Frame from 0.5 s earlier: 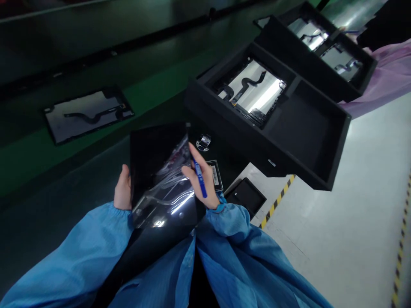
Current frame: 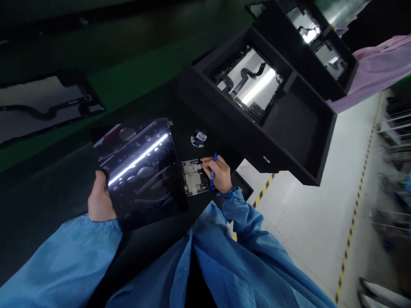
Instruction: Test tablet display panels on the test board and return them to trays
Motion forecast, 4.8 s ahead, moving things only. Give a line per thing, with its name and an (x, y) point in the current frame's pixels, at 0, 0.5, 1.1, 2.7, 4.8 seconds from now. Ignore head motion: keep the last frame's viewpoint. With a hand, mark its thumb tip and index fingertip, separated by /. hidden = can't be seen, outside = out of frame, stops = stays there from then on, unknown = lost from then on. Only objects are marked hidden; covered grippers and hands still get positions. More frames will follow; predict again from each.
tablet display panel with ribbon cable: (141, 175) (144, 174) (146, 171) (156, 174) hidden
blue pen: (213, 172) (211, 172) (185, 182) (210, 185) (192, 120)
clear protective film: (141, 175) (144, 174) (146, 171) (146, 177) (122, 136)
left hand: (106, 168)/(113, 163) (109, 169)/(107, 166) (111, 166)/(125, 164) (119, 179)/(125, 181) unknown
right hand: (204, 164)/(203, 171) (203, 165)/(202, 172) (176, 171)/(186, 143) (183, 184)/(195, 185) (174, 102)/(162, 101)

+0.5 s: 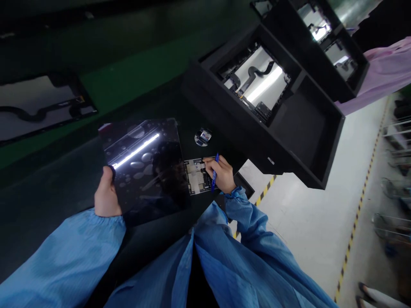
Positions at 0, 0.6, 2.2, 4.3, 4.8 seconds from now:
tablet display panel with ribbon cable: (148, 171) (151, 169) (161, 172) hidden (157, 173)
blue pen: (215, 172) (189, 181) (216, 185) (198, 118) (234, 123)
clear protective film: (148, 171) (151, 169) (151, 175) (128, 133) (157, 176)
left hand: (114, 165)/(112, 162) (116, 163)/(130, 161) (124, 176)/(130, 177) unknown
right hand: (207, 164)/(205, 171) (181, 170)/(191, 142) (189, 183)/(200, 184) (182, 100)/(169, 99) (219, 96)/(206, 84)

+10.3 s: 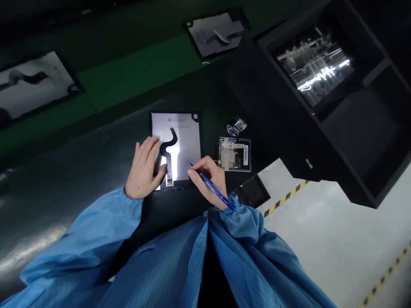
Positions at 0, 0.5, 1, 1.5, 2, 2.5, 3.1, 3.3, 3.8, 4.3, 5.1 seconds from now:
tablet display panel with ribbon cable: (176, 151) (191, 151) stops
blue pen: (212, 187) (199, 185) (201, 183) (206, 139) (204, 139) (240, 150) (239, 172) (240, 173) (237, 175) stops
left hand: (164, 165)/(161, 141) (167, 165)/(166, 142) (167, 165)/(166, 143) (183, 165)/(184, 145) (189, 152)/(187, 136) (206, 156)/(206, 149) (212, 161)/(214, 158) (214, 161)/(215, 158) (214, 161)/(215, 159) stops
right hand: (190, 169)/(195, 170) (176, 172)/(186, 182) (180, 169)/(190, 180) (192, 133)/(194, 129) (193, 134)/(194, 129) (215, 147)/(223, 144) (232, 161)/(227, 155) (232, 162)/(228, 156) (231, 164)/(224, 158) stops

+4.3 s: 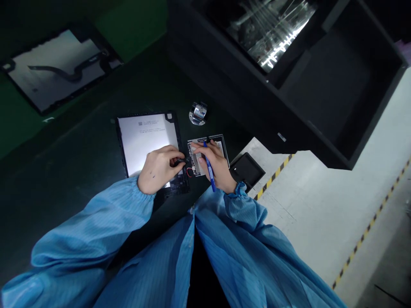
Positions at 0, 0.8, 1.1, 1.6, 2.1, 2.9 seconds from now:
blue pen: (209, 167) (209, 167) (209, 167) (209, 167) (209, 162) (198, 174)
left hand: (184, 161)/(185, 159) (182, 159)/(184, 157) (184, 159)/(185, 158) (184, 160)/(185, 158) (184, 159)/(186, 158) (115, 183)/(106, 161)
right hand: (200, 157)/(193, 154) (199, 157)/(192, 153) (199, 157)/(192, 153) (199, 157)/(192, 153) (197, 154)/(195, 147) (187, 192)/(177, 150)

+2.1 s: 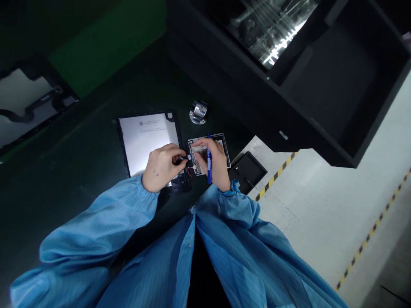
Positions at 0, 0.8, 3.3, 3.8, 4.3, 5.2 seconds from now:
tablet display panel with ribbon cable: (152, 151) (156, 158) (150, 149) (143, 147) (145, 146) (169, 166)
blue pen: (209, 161) (199, 173) (225, 153) (178, 159) (175, 162) (223, 137)
clear protective film: hidden hidden (147, 149) (138, 147) (140, 147) (157, 169)
left hand: (185, 159)/(187, 158) (117, 182)/(109, 161) (119, 160)/(115, 153) (109, 151)/(130, 154) (107, 151)/(125, 155) (122, 174)/(139, 174)
right hand: (198, 153)/(195, 146) (188, 191)/(178, 149) (209, 142)/(209, 142) (166, 150)/(177, 110) (158, 159)/(174, 116) (199, 115)/(207, 126)

